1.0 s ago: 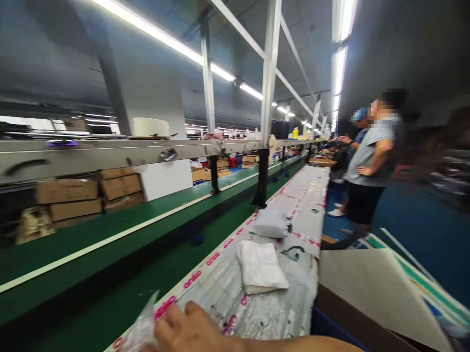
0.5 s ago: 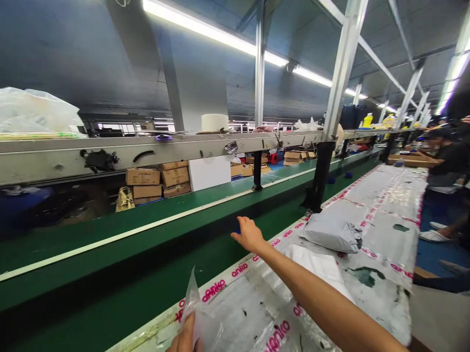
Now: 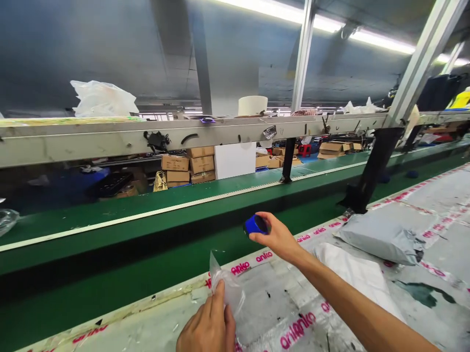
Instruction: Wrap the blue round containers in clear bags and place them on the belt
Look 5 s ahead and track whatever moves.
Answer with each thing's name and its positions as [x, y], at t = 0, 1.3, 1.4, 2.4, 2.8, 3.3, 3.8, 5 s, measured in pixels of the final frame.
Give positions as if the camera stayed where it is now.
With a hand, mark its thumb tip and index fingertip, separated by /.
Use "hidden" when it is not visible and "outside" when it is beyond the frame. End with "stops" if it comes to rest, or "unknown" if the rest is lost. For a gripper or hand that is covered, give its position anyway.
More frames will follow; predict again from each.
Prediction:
blue round container with black lid: [256, 226] [255, 297] [257, 298] [221, 312] [226, 328] [232, 326] [241, 321] [238, 335]
clear plastic bag: [225, 286] hidden hidden [226, 336] [228, 342] [236, 331] [242, 325] [239, 335]
right hand: [252, 235]/[256, 215] [257, 323]/[250, 277] [255, 326]/[253, 276] [242, 320]/[227, 308] [243, 319]/[236, 323] [241, 303]/[241, 318] [257, 295]/[254, 308] [253, 345]/outside

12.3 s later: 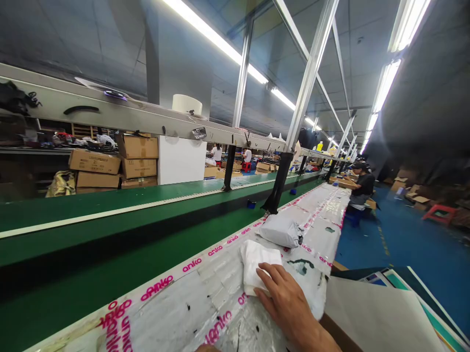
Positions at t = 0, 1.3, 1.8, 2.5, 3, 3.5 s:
right hand: [263, 285]/[255, 277] [269, 279]/[263, 271] [271, 278]/[264, 275] [271, 276]/[268, 279] [274, 267]/[275, 275] [283, 263]/[284, 271]

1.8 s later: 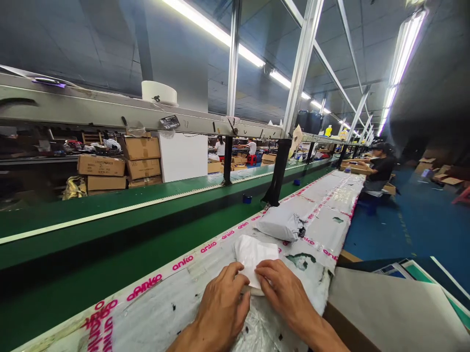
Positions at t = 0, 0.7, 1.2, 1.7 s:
left hand: [242, 293]/[251, 289] [245, 295]/[253, 267] [256, 301]/[258, 285] [261, 306]/[260, 278]
right hand: [262, 276]/[255, 273] [262, 273]/[259, 276] [263, 265]/[266, 273] [271, 260]/[273, 269]

